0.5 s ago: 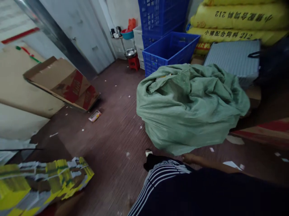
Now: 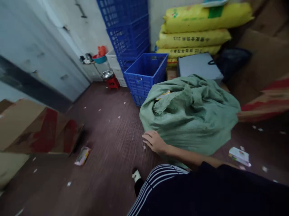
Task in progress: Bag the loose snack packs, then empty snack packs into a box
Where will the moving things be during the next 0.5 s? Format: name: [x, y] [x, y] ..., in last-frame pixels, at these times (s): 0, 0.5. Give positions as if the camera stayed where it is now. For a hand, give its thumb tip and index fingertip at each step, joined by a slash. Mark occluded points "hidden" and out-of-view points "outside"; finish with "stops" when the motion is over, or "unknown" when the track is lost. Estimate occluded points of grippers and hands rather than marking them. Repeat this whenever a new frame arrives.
right hand: [146, 140]/[143, 136] [170, 116]/[173, 116]

